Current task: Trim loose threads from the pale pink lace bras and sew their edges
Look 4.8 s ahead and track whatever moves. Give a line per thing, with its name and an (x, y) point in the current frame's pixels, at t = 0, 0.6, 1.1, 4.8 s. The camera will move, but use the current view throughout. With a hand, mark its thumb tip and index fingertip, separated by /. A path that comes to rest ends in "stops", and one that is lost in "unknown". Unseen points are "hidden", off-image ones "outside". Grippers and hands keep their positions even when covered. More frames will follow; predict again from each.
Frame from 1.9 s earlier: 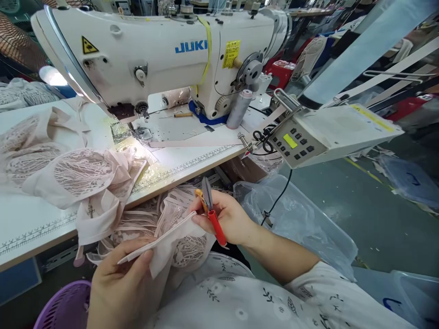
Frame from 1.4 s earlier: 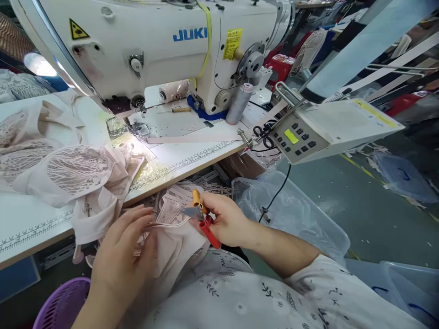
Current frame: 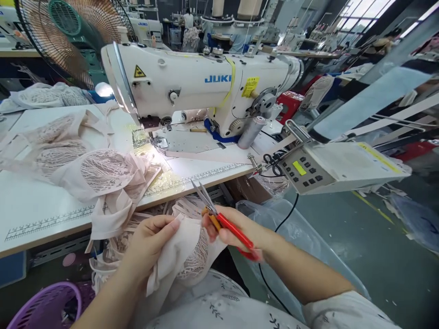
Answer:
red and yellow scissors: (215, 215) (214, 248) (200, 269) (196, 219)
pale pink lace bra: (180, 254) (173, 265) (157, 299) hidden
pale pink lace bra: (106, 174) (106, 174) (106, 174) (46, 315)
left hand: (184, 221)/(181, 228) (177, 230)/(177, 241) (157, 254)/(163, 257) unknown
right hand: (220, 237)/(209, 230) (221, 263)/(217, 271) (200, 301)/(213, 287) (181, 263)/(199, 244)

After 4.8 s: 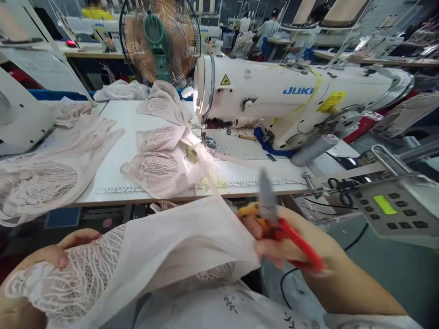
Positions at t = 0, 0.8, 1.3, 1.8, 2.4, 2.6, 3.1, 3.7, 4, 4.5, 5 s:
red and yellow scissors: (273, 222) (274, 234) (294, 226) (259, 207) (232, 191) (231, 181) (243, 218) (253, 221) (250, 222) (247, 229) (247, 227)
pale pink lace bra: (147, 256) (211, 249) (219, 241) (210, 240) (202, 245) (197, 242) (211, 240) (209, 242) (212, 244) (211, 242) (215, 243)
right hand: (263, 257)/(268, 246) (257, 241)/(265, 237) (263, 224)/(271, 225) (274, 228)/(264, 221) (236, 209)/(250, 194) (231, 197)/(242, 193) (224, 224)/(235, 221) (231, 222)/(242, 223) (232, 224)/(240, 223) (236, 226)/(242, 224) (234, 229)/(238, 221)

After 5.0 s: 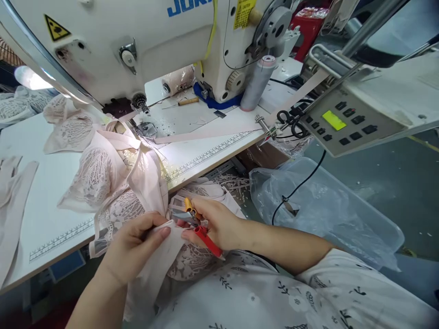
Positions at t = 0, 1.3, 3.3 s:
red and yellow scissors: (197, 225) (201, 226) (148, 154)
pale pink lace bra: (123, 208) (123, 208) (135, 204)
left hand: (168, 228)/(170, 232) (158, 224)/(155, 237) (69, 173)/(95, 171)
right hand: (182, 237)/(186, 223) (201, 242)/(215, 233) (143, 163)/(159, 157)

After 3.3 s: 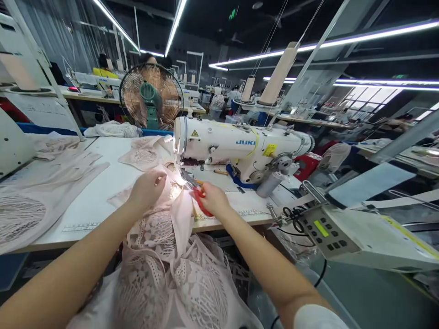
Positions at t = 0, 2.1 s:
red and yellow scissors: (196, 191) (249, 283)
pale pink lace bra: (156, 224) (189, 306)
left hand: (166, 181)/(167, 186) (181, 266)/(176, 284)
right hand: (191, 195)/(200, 196) (218, 291)/(231, 285)

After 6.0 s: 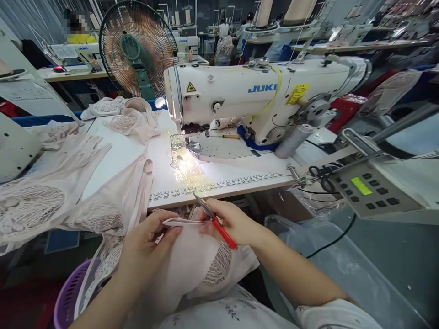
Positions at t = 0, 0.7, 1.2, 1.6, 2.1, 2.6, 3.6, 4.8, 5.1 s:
red and yellow scissors: hidden (232, 220) (232, 213) (231, 219) (228, 232) (234, 242) (236, 232) (236, 231) (217, 231)
pale pink lace bra: (192, 260) (195, 261) (193, 255) (206, 259) (198, 257) (204, 258) (202, 254) (196, 256) (193, 260)
left hand: (177, 227)/(177, 219) (181, 226)/(186, 226) (172, 221)/(176, 219) (212, 227)/(215, 228) (206, 220)/(203, 226) (207, 225)/(204, 236) (204, 223)/(200, 231) (198, 218)/(192, 221) (194, 219)/(190, 222)

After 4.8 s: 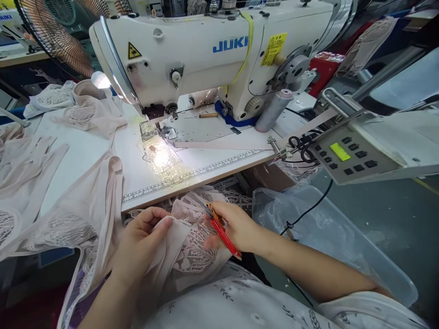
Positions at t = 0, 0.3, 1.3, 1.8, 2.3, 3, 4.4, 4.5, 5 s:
red and yellow scissors: (215, 222) (193, 228) (164, 223) (229, 202) (339, 166) (122, 168) (227, 287) (237, 303) (210, 248)
pale pink lace bra: (182, 251) (178, 257) hidden hidden (198, 236) (176, 256) hidden hidden hidden
pale pink lace bra: (75, 221) (75, 221) (75, 221) (75, 221) (75, 221) (88, 204) outside outside (152, 302)
right hand: (197, 248)/(215, 228) (172, 245)/(189, 228) (169, 218)/(175, 214) unknown

